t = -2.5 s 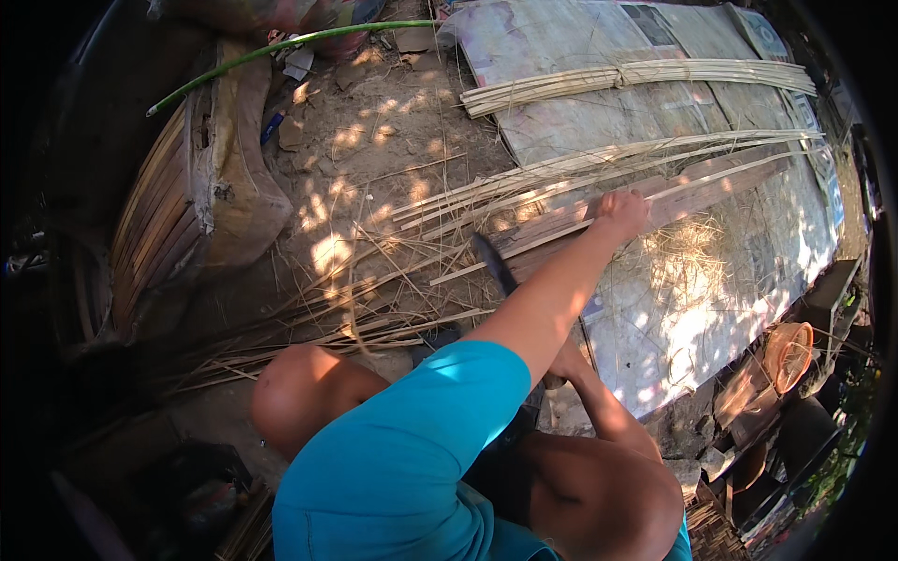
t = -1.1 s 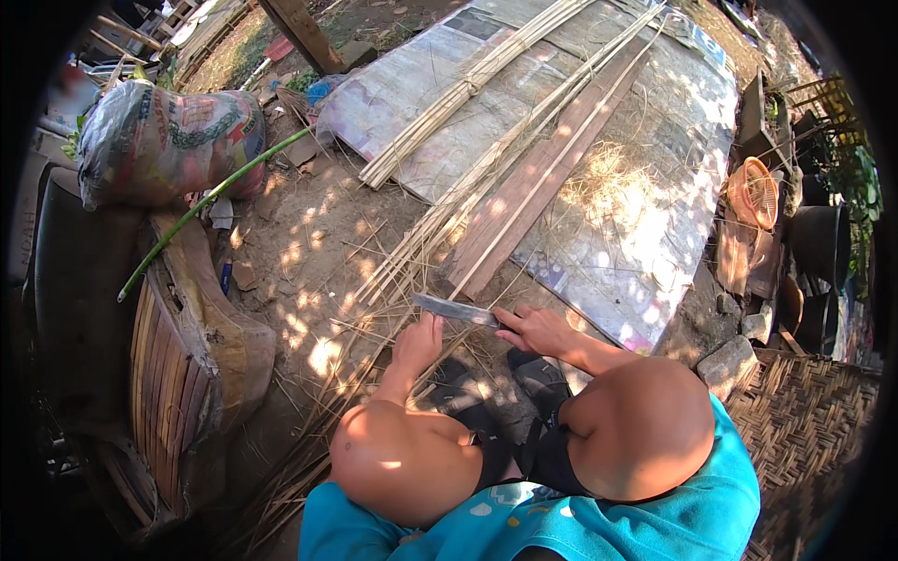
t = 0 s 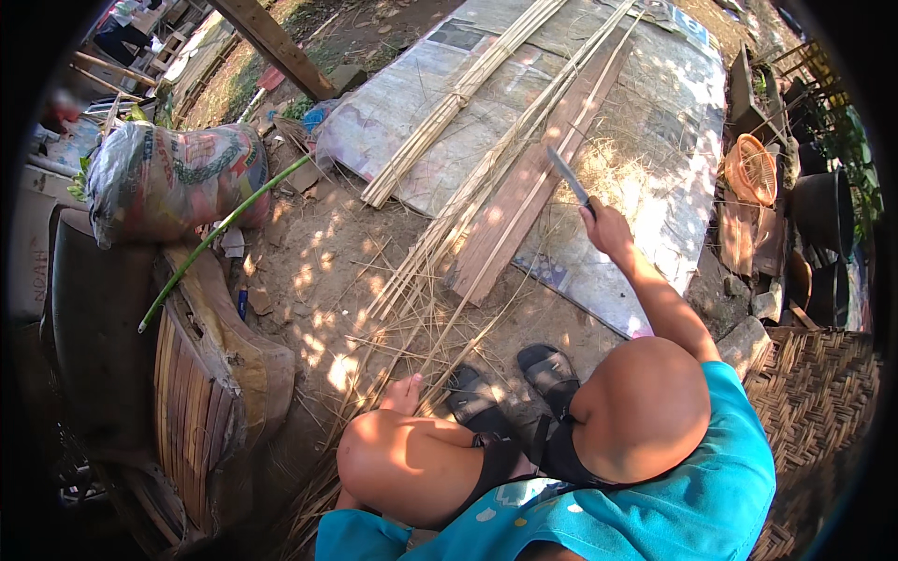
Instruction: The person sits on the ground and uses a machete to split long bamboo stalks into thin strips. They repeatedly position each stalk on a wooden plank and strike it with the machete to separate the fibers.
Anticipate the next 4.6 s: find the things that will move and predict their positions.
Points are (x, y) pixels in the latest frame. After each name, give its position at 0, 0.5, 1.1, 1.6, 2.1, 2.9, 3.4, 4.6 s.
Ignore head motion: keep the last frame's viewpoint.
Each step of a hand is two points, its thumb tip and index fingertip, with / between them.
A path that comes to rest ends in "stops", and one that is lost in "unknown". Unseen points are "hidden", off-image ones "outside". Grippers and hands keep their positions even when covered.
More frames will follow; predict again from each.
machete: (571, 180) (458, 312) (541, 210) (587, 175) (517, 222) (570, 177) (531, 213) (593, 178)
long thin bamboo strip: (526, 203) (532, 188) (514, 224) (523, 218) (521, 204) (534, 203) (514, 221) (530, 216)
left hand: (419, 378)/(419, 387) (427, 346)/(419, 350) (406, 377)/(405, 393) (418, 362)/(409, 369) (411, 369)/(405, 384) (425, 350)/(421, 363) (412, 364)/(409, 376) (427, 346)/(419, 353)
right hand: (582, 208)/(590, 207) (509, 297)/(511, 282) (560, 239)/(565, 231) (597, 200)/(604, 202) (541, 250)/(547, 242) (582, 207)/(589, 205) (549, 243)/(555, 231) (600, 207)/(607, 206)

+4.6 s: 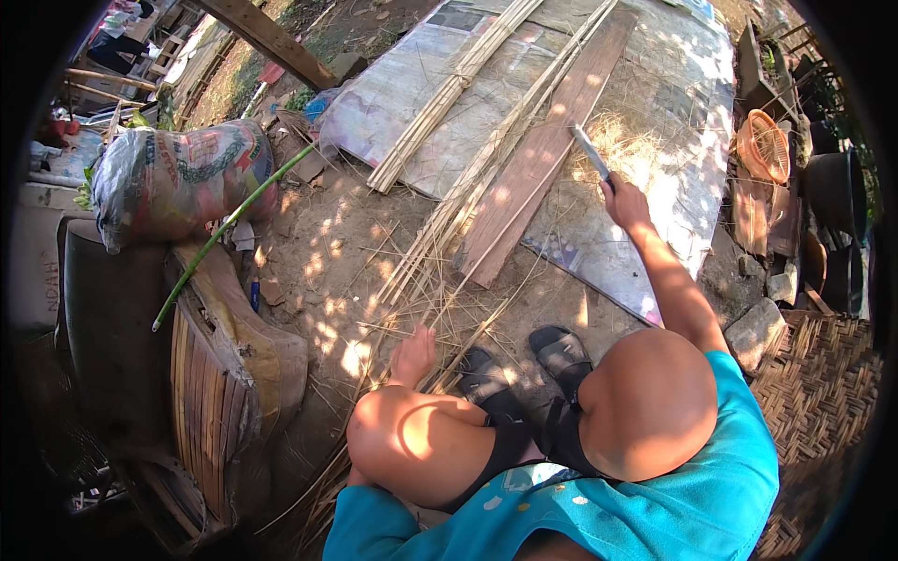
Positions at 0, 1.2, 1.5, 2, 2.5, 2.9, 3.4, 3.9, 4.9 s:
machete: (592, 154) (583, 152) (465, 298) (547, 180) (553, 175) (589, 170) (496, 250) (469, 299) (558, 199)
long thin bamboo strip: (530, 196) (513, 202) (497, 200) (485, 255) (471, 286) (482, 262) (471, 255) (477, 247) (342, 413)
left hand: (433, 333)/(425, 340) (434, 333)/(425, 342) (435, 328)/(437, 352) (431, 338)/(431, 355) (411, 365)/(410, 379) (435, 333)/(428, 343) (432, 326)/(429, 341) (436, 308)/(425, 317) (355, 415)/(345, 411)
right hand: (602, 183)/(608, 183) (596, 182)/(604, 181) (513, 289)/(514, 274) (568, 208)/(573, 199) (574, 200)/(577, 190) (598, 199)/(604, 197) (524, 275)/(526, 257) (515, 302)/(514, 281) (570, 224)/(575, 213)

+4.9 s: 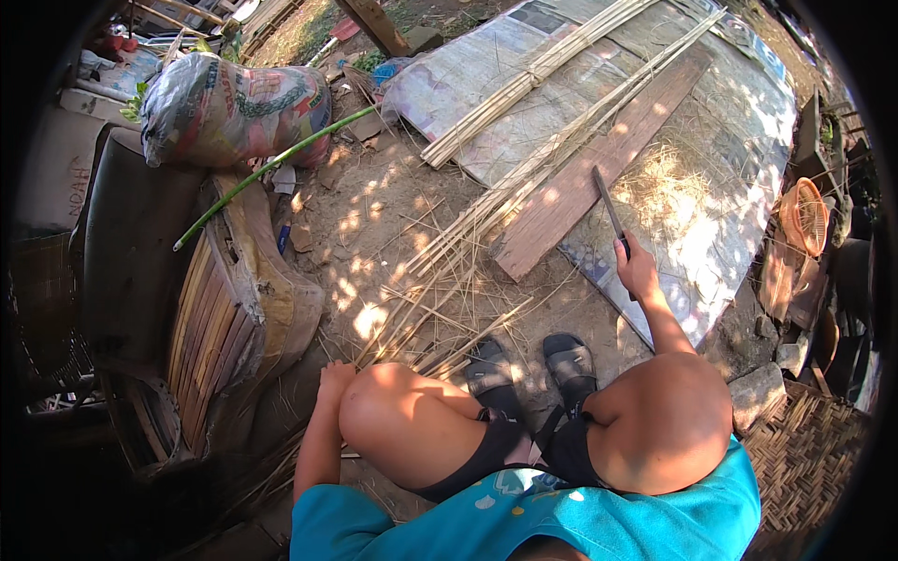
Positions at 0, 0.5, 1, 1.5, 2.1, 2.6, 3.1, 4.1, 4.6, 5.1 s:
machete: (612, 215) (604, 216) (605, 217) (625, 230) (567, 261) (493, 305) (505, 279) (470, 360) (533, 240) (512, 263)
long thin bamboo strip: (351, 365) (384, 287) (391, 284) (543, 9) (641, 202) (629, 190) (604, 177) (598, 187) (598, 182) (600, 178)
left hand: (361, 372)/(352, 365) (417, 243)/(418, 240) (421, 253)/(417, 251) (369, 152)/(363, 143) (512, 215)/(500, 215) (616, 216)/(614, 210) (599, 181)/(594, 181) (603, 182)/(597, 179) (603, 182)/(594, 173) (606, 172)/(599, 176)
right hand: (618, 241)/(625, 232) (608, 249)/(616, 239) (611, 249)/(619, 240) (614, 254)/(623, 245) (574, 295)/(568, 297) (544, 356)/(539, 359) (550, 347)/(541, 339) (535, 366)/(535, 367) (557, 306)/(555, 310) (548, 304)/(545, 289)

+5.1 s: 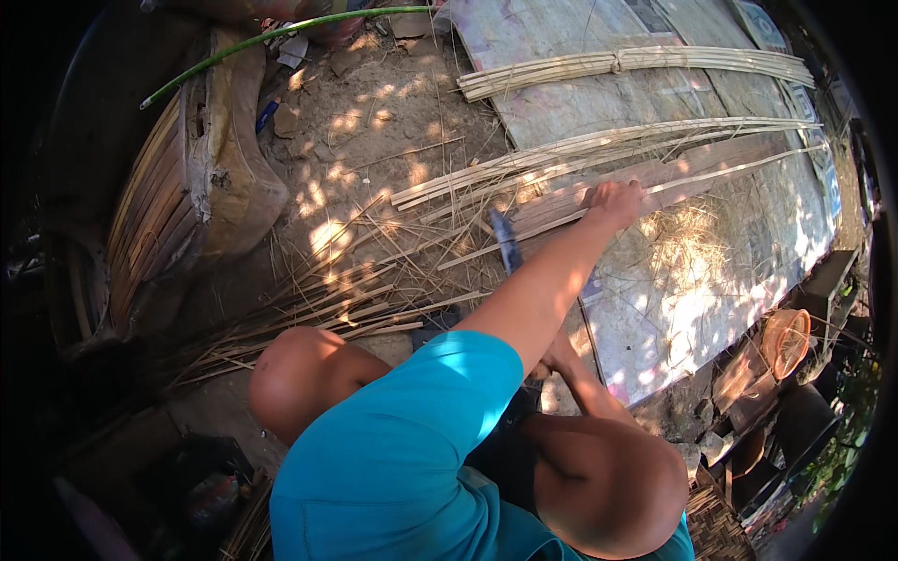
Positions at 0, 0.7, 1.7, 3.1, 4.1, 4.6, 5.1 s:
machete: (505, 243) (414, 325) (573, 250) (629, 217) (710, 246) (569, 219) (491, 250)
long thin bamboo strip: (631, 195) (625, 193) (624, 207) (616, 206) (597, 221) (604, 205) (591, 196)
left hand: (643, 195)/(632, 193) (646, 193)/(631, 190) (486, 157)/(505, 168) (437, 272)/(419, 277) (415, 294)/(403, 299) (396, 289)/(385, 293) (438, 258)/(419, 272)
right hand: (526, 304)/(529, 285) (491, 341)/(494, 319) (565, 284)/(573, 284) (570, 275)/(580, 266) (688, 265)/(692, 270) (586, 258)/(597, 250) (558, 277)/(568, 264)

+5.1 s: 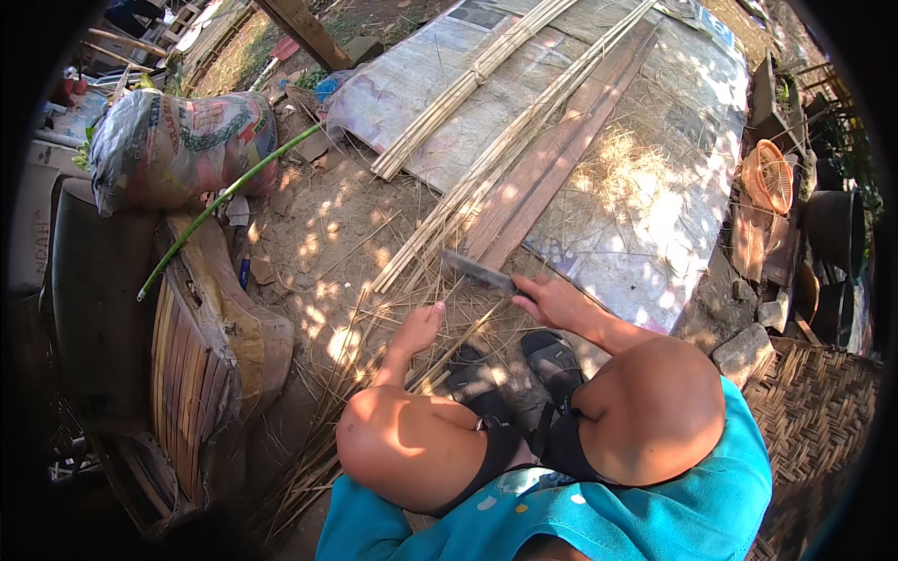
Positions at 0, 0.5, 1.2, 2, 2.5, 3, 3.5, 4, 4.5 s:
machete: (483, 273) (481, 303) (547, 207) (615, 160) (532, 233) (567, 194) (526, 221) (512, 246) (608, 159)
long thin bamboo strip: (536, 185) (559, 183) (554, 184) (564, 185) (550, 190) (534, 206) (546, 178) (547, 189) (512, 241)
left hand: (446, 302)/(438, 322) (459, 310)/(446, 317) (400, 341)/(398, 364) (447, 306)/(440, 321) (457, 305)/(449, 321) (447, 320)/(441, 331) (443, 315)/(442, 336) (451, 305)/(449, 325) (418, 346)/(415, 358)
right hand: (547, 264)/(552, 250) (543, 284)/(544, 264) (563, 244)/(568, 230) (622, 200)/(629, 198) (552, 272)/(555, 251) (579, 231)/(584, 219) (570, 229)/(574, 216) (568, 249)/(570, 233) (611, 198)/(617, 192)

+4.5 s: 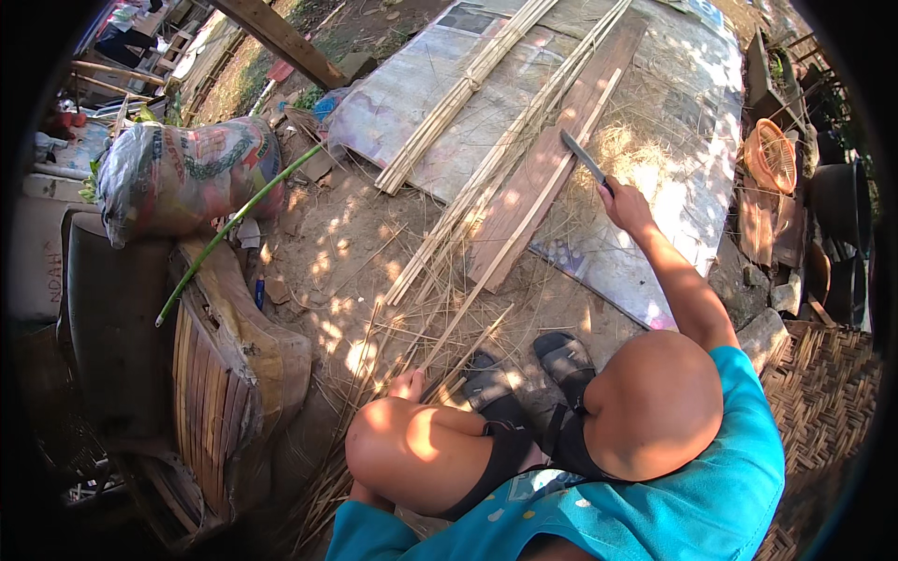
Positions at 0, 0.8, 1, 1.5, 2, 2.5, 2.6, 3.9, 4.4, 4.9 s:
machete: (585, 160) (536, 213) (530, 212) (523, 224) (586, 156) (592, 149) (509, 250) (511, 253) (478, 308) (500, 253)
long thin bamboo strip: (502, 252) (523, 211) (510, 227) (507, 230) (488, 266) (486, 271) (508, 233) (492, 258) (489, 253) (482, 258)
left hand: (424, 365)/(423, 377) (451, 320)/(446, 336) (443, 336)/(442, 351) (448, 329)/(439, 336) (409, 365)/(406, 379) (415, 357)/(415, 380) (433, 326)/(438, 351) (460, 320)/(455, 329) stops
right hand: (593, 198)/(599, 191) (553, 250)/(556, 236) (579, 217)/(586, 210) (553, 260)/(554, 246) (594, 191)/(599, 179) (606, 182)/(612, 181) (548, 256)/(549, 240) (552, 275)/(554, 256) (526, 298)/(525, 280) (537, 279)/(538, 260)

